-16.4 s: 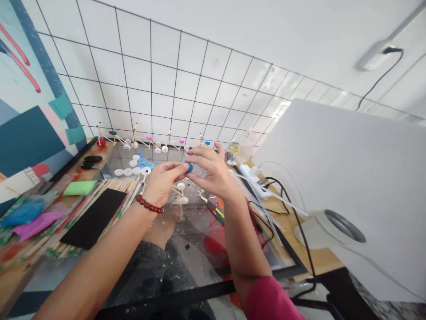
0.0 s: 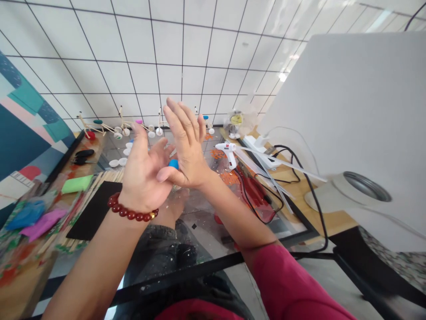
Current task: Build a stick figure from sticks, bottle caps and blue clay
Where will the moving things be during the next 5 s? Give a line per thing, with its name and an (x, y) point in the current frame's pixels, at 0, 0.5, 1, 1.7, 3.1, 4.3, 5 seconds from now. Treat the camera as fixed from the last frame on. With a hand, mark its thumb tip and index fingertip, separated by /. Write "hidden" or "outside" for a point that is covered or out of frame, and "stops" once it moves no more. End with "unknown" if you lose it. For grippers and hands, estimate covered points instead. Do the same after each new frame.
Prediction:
small blue clay lump: (174, 165) (174, 165) (176, 167) (179, 146) (183, 141) (182, 142) (185, 146)
left hand: (153, 114)/(185, 115) (160, 118)/(194, 115) (174, 134)/(191, 131) (160, 122)/(176, 138) (180, 131)/(180, 140) (177, 129)/(179, 142) (178, 135)/(180, 148)
right hand: (138, 175)/(154, 113) (138, 179)/(151, 116) (151, 168)/(148, 115) (179, 151)/(171, 146) (174, 147)/(176, 138) (174, 152)/(173, 142) (175, 158)/(175, 146)

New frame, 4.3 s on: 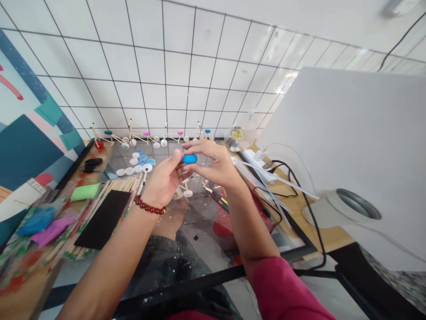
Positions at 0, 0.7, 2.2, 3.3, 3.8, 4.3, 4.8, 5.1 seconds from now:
left hand: (186, 148)/(186, 158) (187, 153)/(186, 163) (183, 152)/(183, 161) (187, 157)/(183, 160) (190, 158)/(187, 164) (178, 147)/(182, 159) (176, 150)/(175, 156) (183, 157)/(177, 151)

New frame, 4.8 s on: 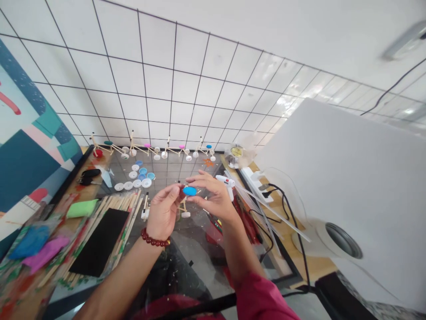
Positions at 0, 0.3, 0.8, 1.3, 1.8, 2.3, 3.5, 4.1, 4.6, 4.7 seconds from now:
left hand: (180, 185)/(178, 187) (187, 193)/(181, 184) (190, 201)/(188, 186) (188, 203)/(188, 185) (193, 208)/(184, 184) (189, 205)/(188, 188) (185, 198)/(186, 190) (191, 196)/(188, 189) (190, 194)/(188, 192) (186, 191)/(187, 189)

